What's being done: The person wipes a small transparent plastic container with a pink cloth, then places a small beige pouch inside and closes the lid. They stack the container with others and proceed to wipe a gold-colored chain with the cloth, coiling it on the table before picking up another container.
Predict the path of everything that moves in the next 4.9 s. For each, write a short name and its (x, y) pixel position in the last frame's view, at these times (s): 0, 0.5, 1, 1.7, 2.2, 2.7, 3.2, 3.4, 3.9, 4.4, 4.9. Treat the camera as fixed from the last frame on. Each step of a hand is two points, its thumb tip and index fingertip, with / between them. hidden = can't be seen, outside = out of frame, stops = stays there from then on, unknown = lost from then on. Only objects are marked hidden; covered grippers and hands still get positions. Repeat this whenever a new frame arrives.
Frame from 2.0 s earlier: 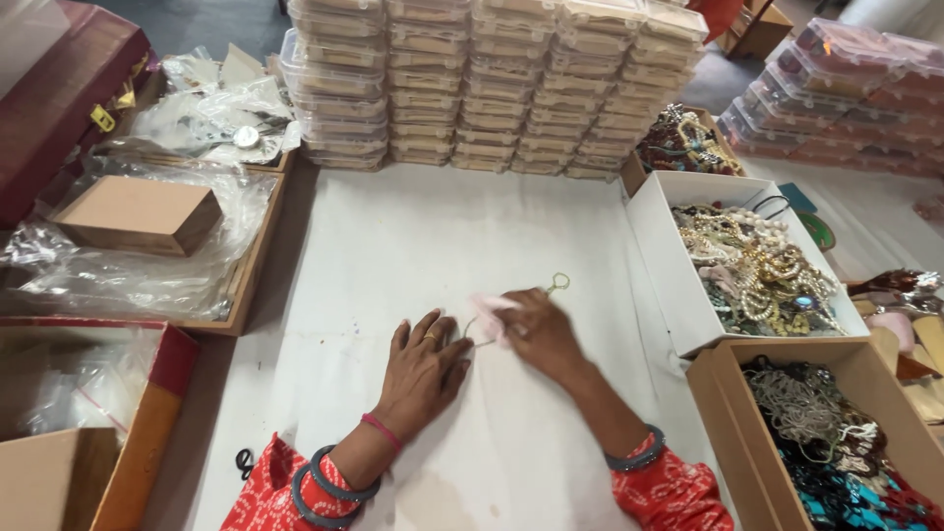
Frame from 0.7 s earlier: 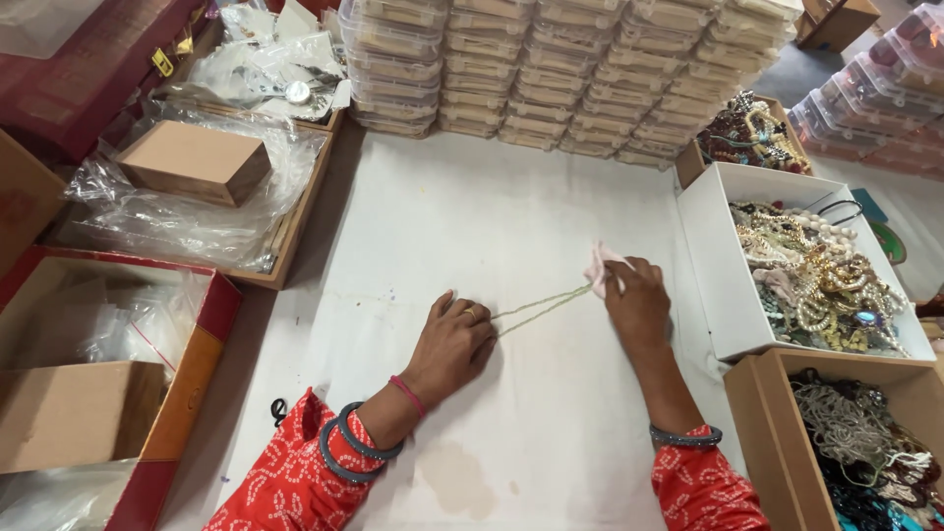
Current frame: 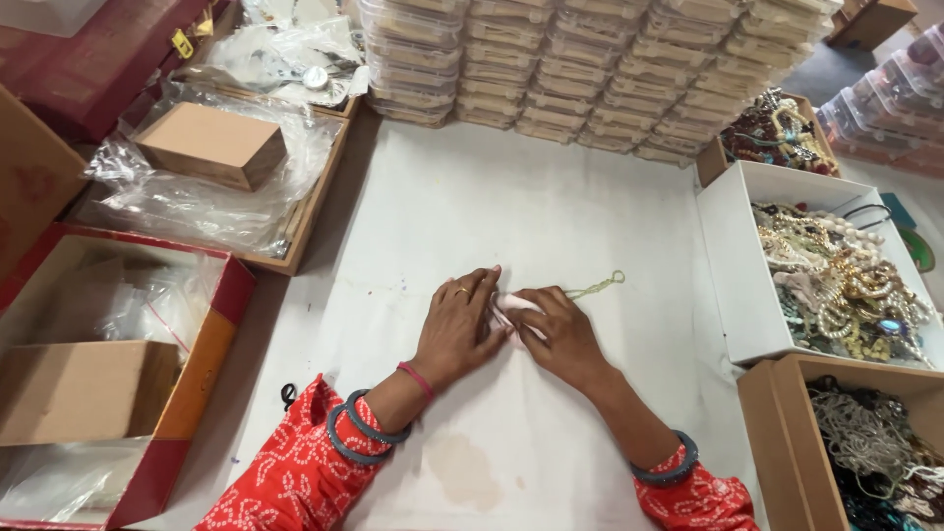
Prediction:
pink cloth: (510, 310) (513, 309) (568, 277) (585, 287) (513, 307) (644, 282) (664, 298) stops
thin gold-colored chain: (584, 291) (588, 288) (531, 305) (536, 303) (588, 282) (550, 303) (560, 294) (529, 312) (516, 318) (504, 305) (509, 306)
left hand: (506, 331)/(492, 266) (494, 333)/(497, 315) (494, 329)/(493, 322) (494, 327)/(492, 322) (494, 328)/(497, 318) (490, 311)/(487, 308) (490, 310)/(493, 315) (496, 312)/(501, 318) (493, 308)/(502, 318) (456, 266)/(463, 256) (522, 225)/(533, 215)
right hand: (519, 329)/(508, 314) (520, 318)/(511, 305) (580, 287)/(574, 277) (596, 290)/(593, 278) (526, 330)/(514, 315) (649, 289)/(648, 276) (518, 323)/(517, 303) (524, 318)/(525, 309) (529, 317)/(528, 307) (559, 300)/(555, 299) (517, 361)/(509, 376)

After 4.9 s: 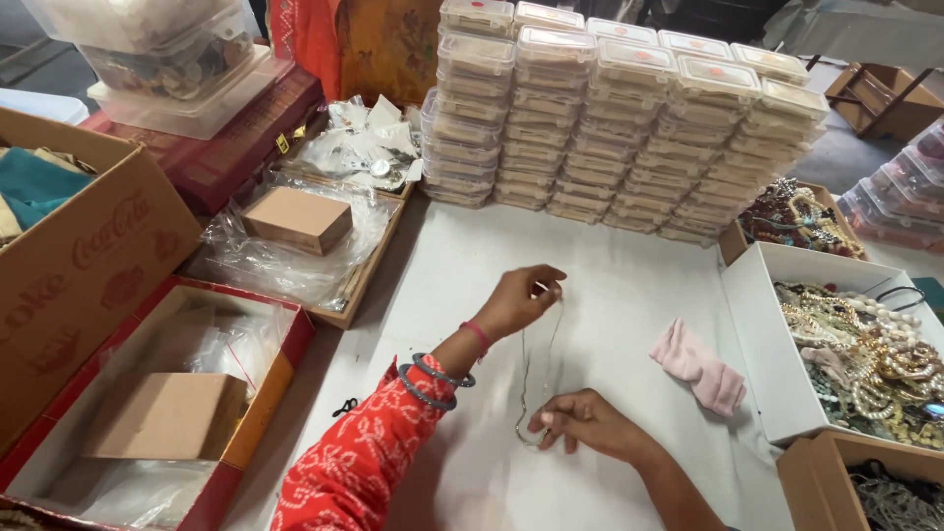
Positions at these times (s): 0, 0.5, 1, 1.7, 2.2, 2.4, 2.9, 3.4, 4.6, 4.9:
pink cloth: (698, 369) (680, 348) (528, 395) (527, 361) (526, 390) (594, 341) (574, 361) (556, 369) (562, 366) (636, 344)
thin gold-colored chain: (540, 364) (538, 367) (540, 349) (540, 400) (570, 350) (559, 389) (545, 401) (539, 401) (543, 400) (569, 385)
left hand: (553, 291)/(562, 282) (526, 429)/(530, 387) (531, 480)/(542, 437) (516, 468)/(528, 440) (519, 463)/(532, 436) (519, 464)/(529, 439) (512, 446)/(517, 428) (509, 442)/(514, 421) (511, 431)/(513, 423) (509, 429)/(509, 423)
right hand: (547, 418)/(539, 434) (675, 371)/(697, 339) (556, 412)/(539, 388) (539, 378)/(525, 359) (550, 412)/(526, 392) (600, 368)/(589, 345) (585, 387)/(567, 365) (572, 395)/(548, 371) (577, 383)/(554, 365) (646, 371)/(630, 346)

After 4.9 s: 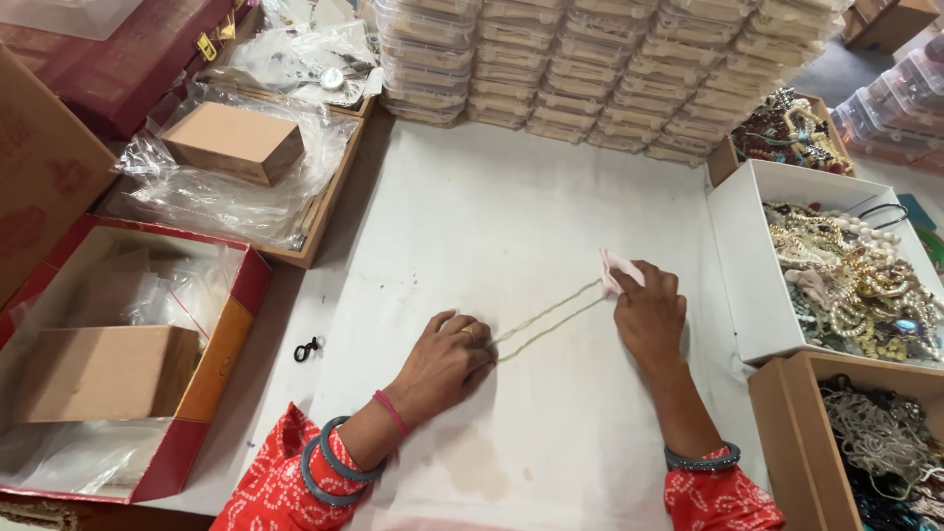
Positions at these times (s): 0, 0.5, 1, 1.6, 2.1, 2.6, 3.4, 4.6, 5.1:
pink cloth: (618, 273) (629, 273) (636, 269) (644, 270) (540, 313) (598, 285) (498, 352) (691, 302) (691, 302)
thin gold-colored chain: (550, 317) (562, 308) (604, 278) (597, 289) (512, 296) (536, 316) (564, 302) (518, 331) (527, 327)
left hand: (489, 364)/(490, 358) (535, 319)/(533, 310) (590, 293)/(596, 291) (563, 275)/(571, 268) (468, 355)/(473, 352) (473, 375)/(480, 370) (481, 382)/(488, 373) (481, 336)/(470, 333) (512, 318)/(506, 319)
right hand: (627, 300)/(611, 276) (639, 294)/(623, 271) (646, 291)/(636, 266) (650, 289)/(642, 264) (550, 335)/(536, 307) (616, 307)/(603, 287) (526, 369)/(493, 355) (529, 331)/(524, 319) (531, 326)/(529, 307)

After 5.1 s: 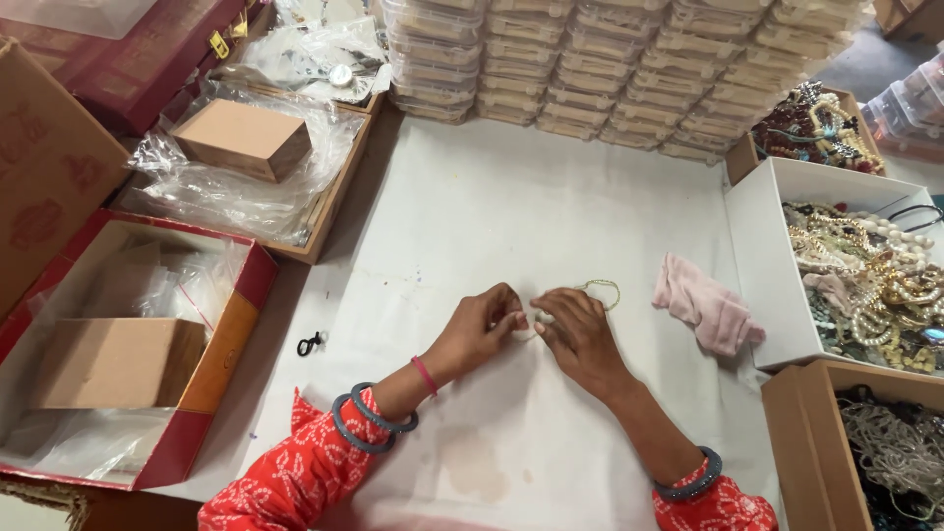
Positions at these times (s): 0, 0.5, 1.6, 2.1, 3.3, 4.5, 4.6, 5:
thin gold-colored chain: (534, 326) (547, 324) (539, 336) (513, 331) (517, 315) (516, 305) (522, 309) (529, 329)
left hand: (519, 316)/(513, 317) (526, 331)/(531, 339) (530, 334)/(534, 337) (498, 291)/(512, 291) (511, 306)/(524, 294) (510, 307)/(520, 297) (517, 319)/(526, 304) (532, 340)/(528, 328)
right hand: (538, 325)/(536, 305) (559, 313)/(567, 308) (543, 326)/(546, 317) (541, 328)/(544, 322) (538, 336)/(534, 327) (543, 337)/(529, 327) (544, 340)/(528, 331) (546, 332)/(540, 320)

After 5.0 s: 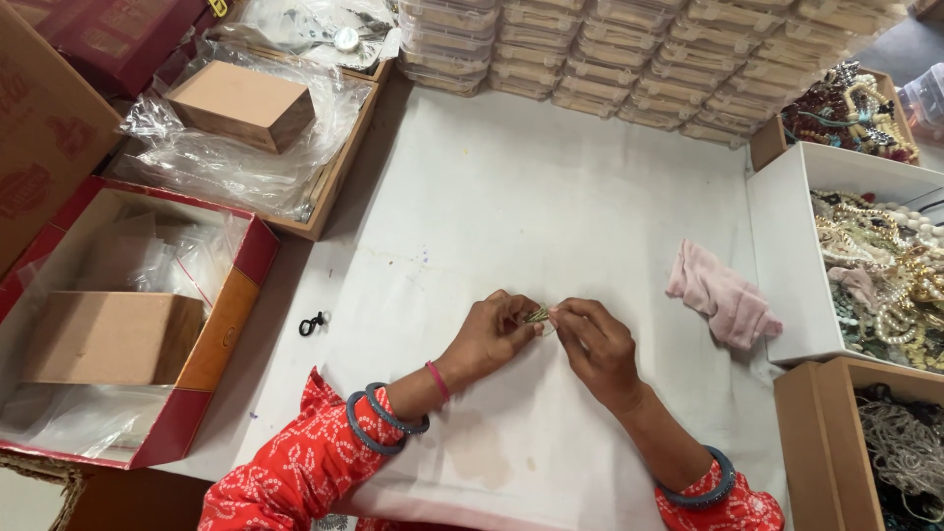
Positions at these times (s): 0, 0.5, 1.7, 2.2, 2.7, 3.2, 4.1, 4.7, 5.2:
left hand: (542, 329)/(537, 316) (535, 320)/(541, 320) (535, 321)/(533, 282) (530, 325)/(529, 276) (540, 325)/(533, 279) (528, 323)/(535, 280) (530, 328)/(537, 279) (531, 324)/(535, 286) (540, 303)/(541, 274)
right hand: (557, 321)/(552, 309) (542, 331)/(545, 286) (542, 326)/(542, 289) (540, 326)/(536, 298) (550, 322)/(544, 293) (541, 328)/(539, 300) (541, 328)/(538, 312) (549, 324)/(546, 321) (559, 305)/(561, 303)

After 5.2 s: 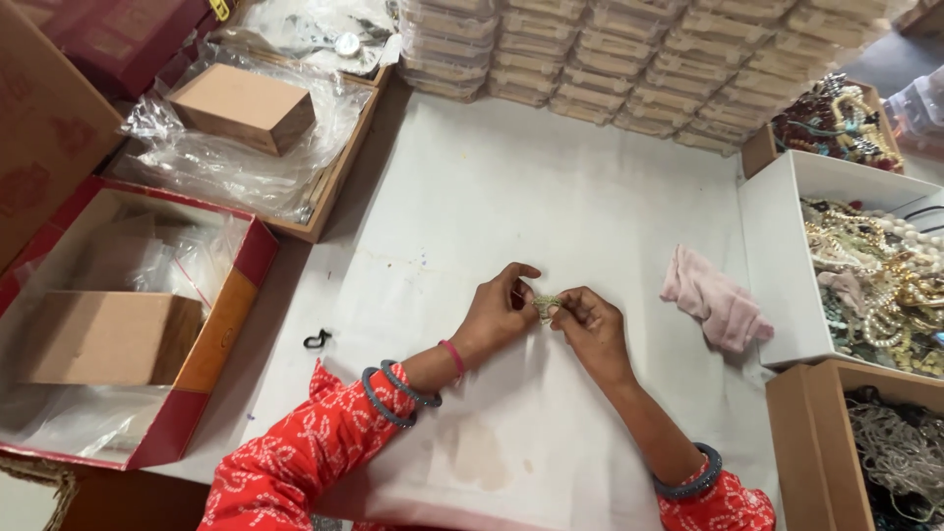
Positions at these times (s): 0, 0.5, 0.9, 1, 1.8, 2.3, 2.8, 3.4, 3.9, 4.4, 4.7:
thin gold-colored chain: (544, 305) (565, 288) (556, 286) stops
left hand: (534, 306)/(535, 278) (555, 294)/(552, 283) (543, 289)/(546, 269) (534, 302)/(537, 281) (138, 353)/(127, 317) (118, 270)/(103, 256) (172, 256)/(184, 228) (173, 233)/(128, 238) (136, 224)/(112, 233) (130, 231)/(110, 220) (161, 241)/(120, 220)
right hand: (553, 308)/(554, 306) (571, 298)/(579, 294) (578, 296)/(585, 281) (567, 304)/(578, 274) (566, 275)/(570, 266) (573, 272)/(577, 268) stops

